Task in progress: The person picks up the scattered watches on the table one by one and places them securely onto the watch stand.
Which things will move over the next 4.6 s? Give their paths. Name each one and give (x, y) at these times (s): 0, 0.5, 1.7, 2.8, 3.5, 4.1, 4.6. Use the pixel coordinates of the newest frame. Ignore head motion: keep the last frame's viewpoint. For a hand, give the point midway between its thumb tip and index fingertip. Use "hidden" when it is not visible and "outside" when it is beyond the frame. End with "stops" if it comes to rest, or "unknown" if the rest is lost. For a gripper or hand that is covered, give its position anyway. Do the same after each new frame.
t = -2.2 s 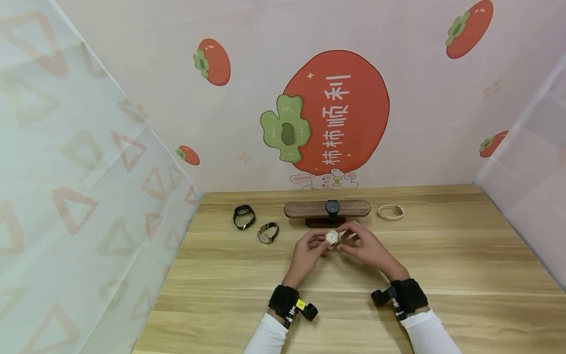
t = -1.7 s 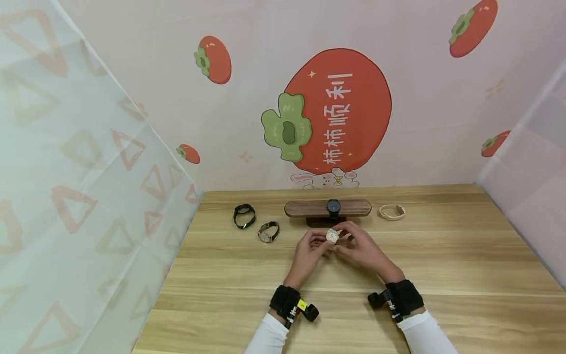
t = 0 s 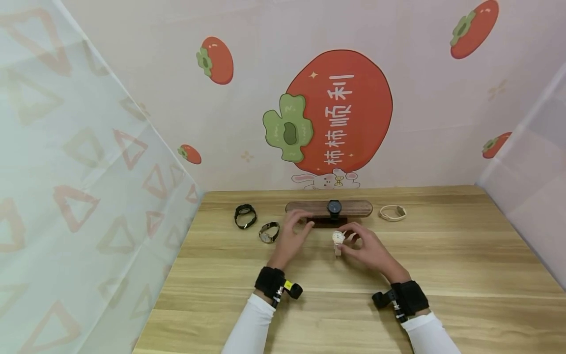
cream watch with white dial: (338, 238) (347, 232) (376, 218) (373, 205) (367, 206) stops
left hand: (311, 220) (293, 209) stops
right hand: (334, 240) (343, 234) (373, 218) (371, 207) (365, 207) (361, 207) (360, 207)

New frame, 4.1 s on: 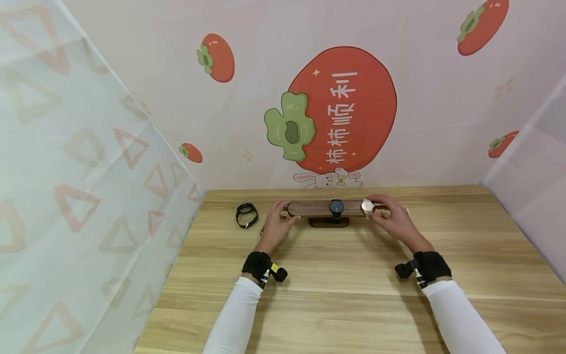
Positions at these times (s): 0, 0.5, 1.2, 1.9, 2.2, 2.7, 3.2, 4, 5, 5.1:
cream watch with white dial: (367, 206) (367, 206) (364, 206) (362, 205) (360, 206) (358, 206) (355, 206) (352, 206) stops
right hand: (364, 207) (363, 207) (361, 206) (358, 206) (356, 207) (353, 207) (351, 207) (347, 207) stops

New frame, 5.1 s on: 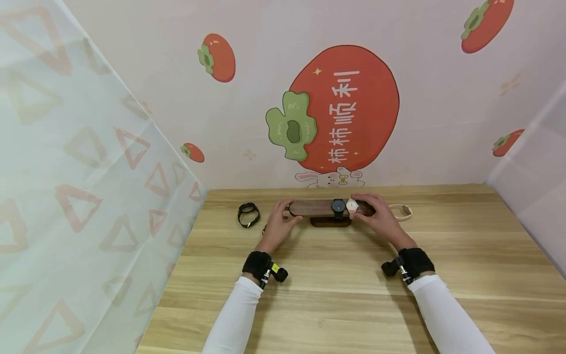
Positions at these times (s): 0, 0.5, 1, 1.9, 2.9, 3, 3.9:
pale pink watch with white dial: (400, 211) (400, 211) (400, 211) (398, 212) (397, 216) (396, 218) (375, 234)
left hand: (295, 208) (290, 212) (290, 225) (301, 242) (303, 244) (303, 245) (313, 245)
right hand: (348, 207) (369, 207) (396, 212) (407, 213) (408, 218) (407, 219) (382, 231)

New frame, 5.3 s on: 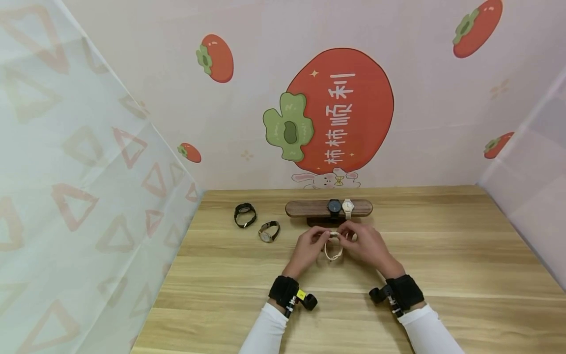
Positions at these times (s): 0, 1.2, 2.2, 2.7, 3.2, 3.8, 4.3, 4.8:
left hand: (327, 233) (324, 233) (328, 236) (327, 238) (328, 239) (305, 217) (288, 210) (289, 209)

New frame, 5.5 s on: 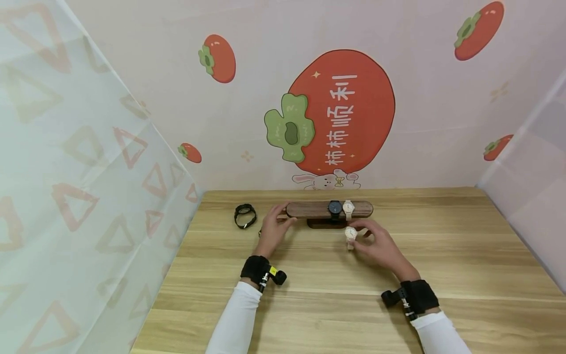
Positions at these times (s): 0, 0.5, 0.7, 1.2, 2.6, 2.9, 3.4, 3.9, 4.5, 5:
pale pink watch with white dial: (351, 234) (363, 228) (365, 226) (375, 220) (371, 207) (370, 208) (367, 208) (364, 207) stops
right hand: (346, 236) (360, 230) (363, 227) (372, 220) (368, 207) (366, 207) (363, 207) (361, 206) (359, 206) (356, 206)

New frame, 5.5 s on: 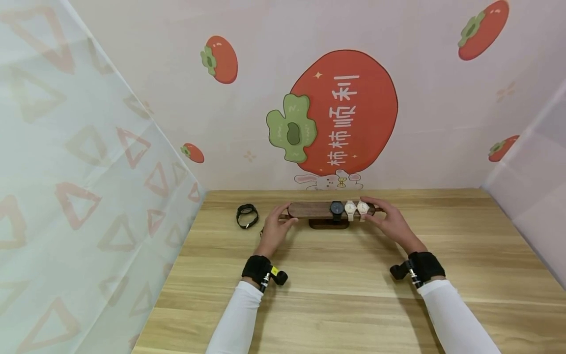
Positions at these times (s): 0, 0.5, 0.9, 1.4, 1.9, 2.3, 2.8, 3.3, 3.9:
watch with dark brown strap: hidden hidden (273, 232) (273, 232) (273, 232) (274, 233) (283, 237) (294, 239) (304, 239)
left hand: (290, 211) (290, 211) (281, 210) (271, 221) (271, 231) (273, 235) (280, 242) (292, 241) (303, 237)
right hand: (358, 207) (359, 208) (362, 208) (372, 215) (369, 226) (357, 236) (345, 241) (338, 244) (328, 243)

